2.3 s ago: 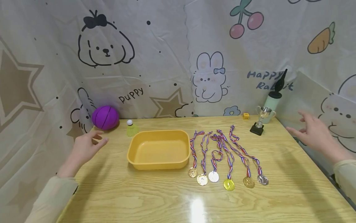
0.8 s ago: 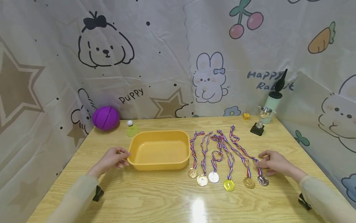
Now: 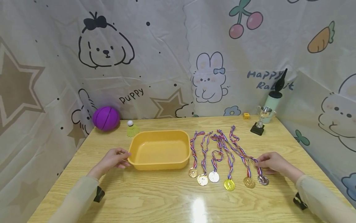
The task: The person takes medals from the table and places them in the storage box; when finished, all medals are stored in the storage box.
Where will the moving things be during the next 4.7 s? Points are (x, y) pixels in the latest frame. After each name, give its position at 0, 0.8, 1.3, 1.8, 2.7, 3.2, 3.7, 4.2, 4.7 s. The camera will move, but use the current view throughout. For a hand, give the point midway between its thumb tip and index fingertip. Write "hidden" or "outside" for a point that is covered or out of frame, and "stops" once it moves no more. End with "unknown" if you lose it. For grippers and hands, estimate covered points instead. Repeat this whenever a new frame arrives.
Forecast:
silver medal with striped ribbon: (263, 180) (265, 177) (268, 175) (268, 163) (250, 140) (219, 127) (194, 120) (178, 144) (176, 156)
right hand: (253, 163) (256, 159) (258, 157) (260, 146) (243, 124) (213, 110) (190, 105) (178, 128) (172, 140)

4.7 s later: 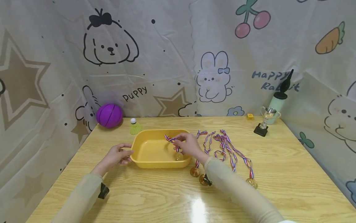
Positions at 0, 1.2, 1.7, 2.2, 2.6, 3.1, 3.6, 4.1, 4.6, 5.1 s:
right hand: (174, 139) (172, 147) (180, 141) (220, 137) (244, 147) (247, 158) (246, 163) (247, 165) (246, 163) (249, 161)

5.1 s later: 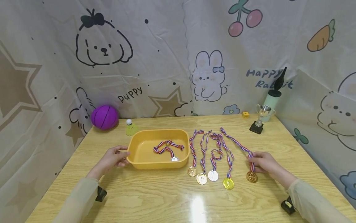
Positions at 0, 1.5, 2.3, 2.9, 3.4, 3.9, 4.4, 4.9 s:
bronze medal with striped ribbon: (252, 177) (248, 159) (236, 147) (192, 139) (172, 148) (171, 154) (170, 158) (170, 158)
right hand: (245, 159) (244, 140) (230, 123) (188, 116) (171, 128) (170, 136) (166, 143) (165, 145)

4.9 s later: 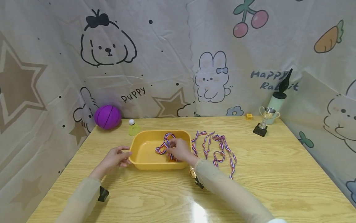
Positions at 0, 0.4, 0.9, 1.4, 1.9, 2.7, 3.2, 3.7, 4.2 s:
right hand: (167, 146) (166, 146) (166, 147) (171, 141) (203, 135) (235, 162) (232, 165) (230, 166) (229, 169)

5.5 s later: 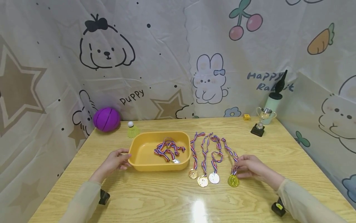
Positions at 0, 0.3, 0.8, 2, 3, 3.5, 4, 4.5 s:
gold medal with striped ribbon: (233, 180) (233, 179) (234, 178) (239, 158) (183, 138) (173, 150) (173, 157) (174, 159)
right hand: (233, 162) (231, 161) (231, 158) (229, 137) (175, 120) (167, 133) (167, 141) (167, 144)

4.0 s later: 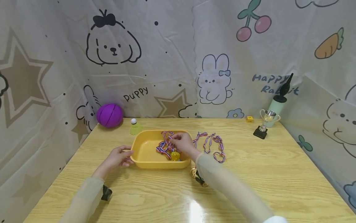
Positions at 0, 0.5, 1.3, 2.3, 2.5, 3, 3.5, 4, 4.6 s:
right hand: (170, 139) (169, 142) (170, 143) (177, 138) (191, 134) (221, 147) (224, 160) (220, 161) (218, 162)

